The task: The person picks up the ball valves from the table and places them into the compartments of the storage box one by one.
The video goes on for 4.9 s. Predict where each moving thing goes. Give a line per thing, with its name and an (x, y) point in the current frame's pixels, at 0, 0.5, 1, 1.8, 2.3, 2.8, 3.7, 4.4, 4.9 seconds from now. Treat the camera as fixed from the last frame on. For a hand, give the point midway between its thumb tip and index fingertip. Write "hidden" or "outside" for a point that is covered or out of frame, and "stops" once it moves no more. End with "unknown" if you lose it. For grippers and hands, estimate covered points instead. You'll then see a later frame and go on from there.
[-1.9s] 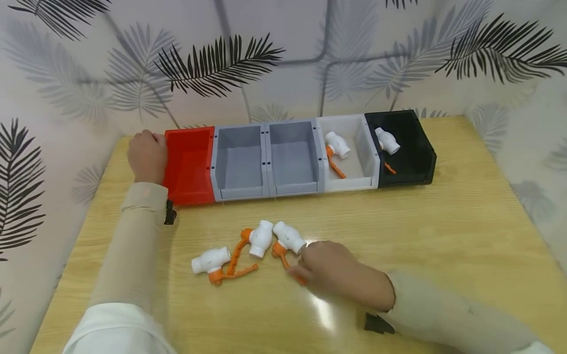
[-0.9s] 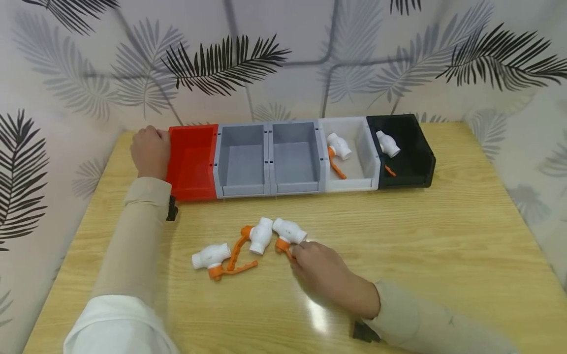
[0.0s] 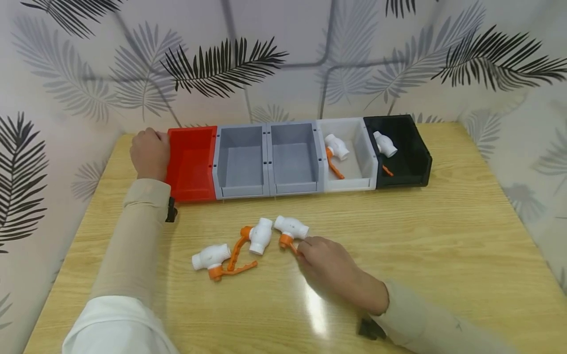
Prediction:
white ball valve with orange handle: (291, 230) (295, 225) (303, 195) (298, 158) (288, 150) stops
right hand: (301, 251) (305, 244) (312, 218) (304, 183) (293, 173) (290, 169) stops

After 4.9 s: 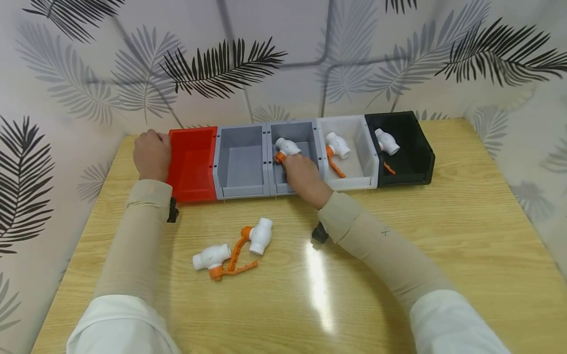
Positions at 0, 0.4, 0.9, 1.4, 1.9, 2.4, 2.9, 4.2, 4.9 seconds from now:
white ball valve with orange handle: (214, 260) (214, 260) (214, 260) (214, 260) (214, 260) (214, 260) (213, 260) (212, 274) (214, 272)
right hand: (290, 169) (290, 170) (292, 174) (266, 221) (251, 261) (249, 259) (246, 268) (242, 279) (243, 272)

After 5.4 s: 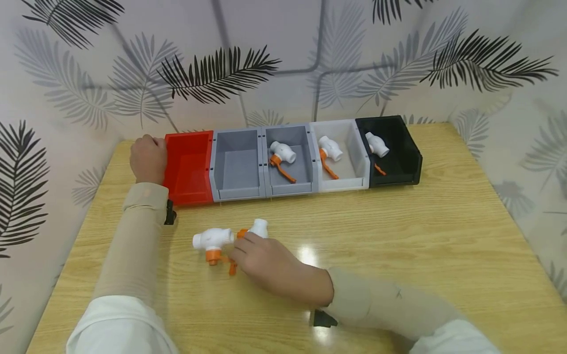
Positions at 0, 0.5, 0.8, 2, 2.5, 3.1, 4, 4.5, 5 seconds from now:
white ball valve with orange handle: (214, 242) (235, 182) (236, 171) (236, 171) (234, 169) (234, 164) stops
right hand: (243, 247) (252, 201) (249, 190) (247, 187) (244, 184) (239, 181) (241, 183) (245, 191) (293, 201)

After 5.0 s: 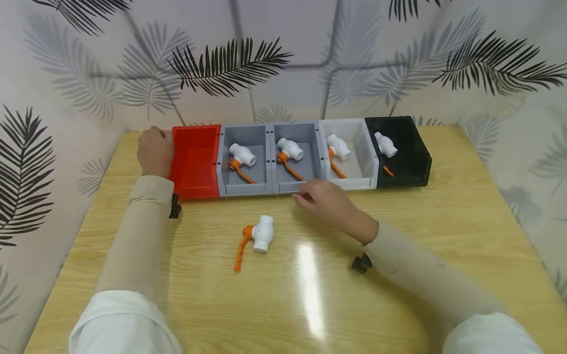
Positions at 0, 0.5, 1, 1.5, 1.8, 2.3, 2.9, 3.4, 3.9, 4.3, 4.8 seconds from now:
left hand: (174, 140) (174, 140) (174, 140) (173, 140) (174, 140) (173, 140) (172, 139) (173, 139) (172, 140) (168, 139) (171, 163)
right hand: (299, 197) (350, 201) (403, 195) (435, 168) (427, 140) (408, 125) (407, 126) (411, 126) (416, 127) (411, 126) (411, 127)

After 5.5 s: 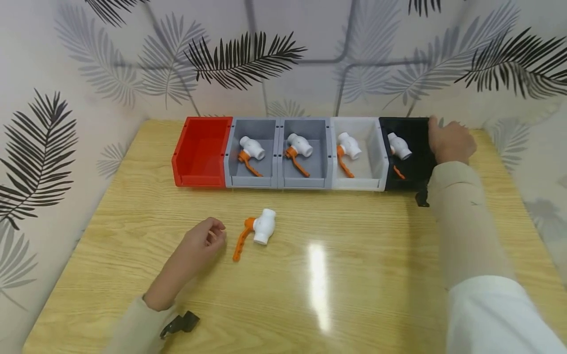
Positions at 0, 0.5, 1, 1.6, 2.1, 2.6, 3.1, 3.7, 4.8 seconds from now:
white ball valve with orange handle: (260, 226) (260, 226) (260, 226) (260, 226) (251, 216) (222, 198) (201, 186) (192, 170) (197, 150)
left hand: (231, 229) (252, 234) (252, 234) (252, 233) (243, 227) (219, 214) (203, 204) (196, 190) (201, 168)

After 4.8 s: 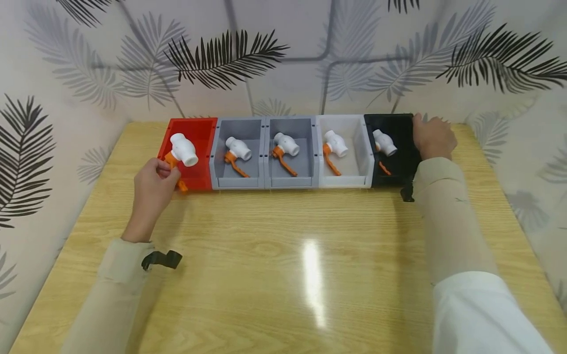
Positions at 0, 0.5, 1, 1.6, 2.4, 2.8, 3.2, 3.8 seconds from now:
white ball valve with orange handle: (181, 151) (181, 146) (184, 142) (188, 142) (192, 151) stops
left hand: (186, 170) (186, 164) (189, 160) (193, 159) (196, 164) (196, 165) (199, 167) (202, 171)

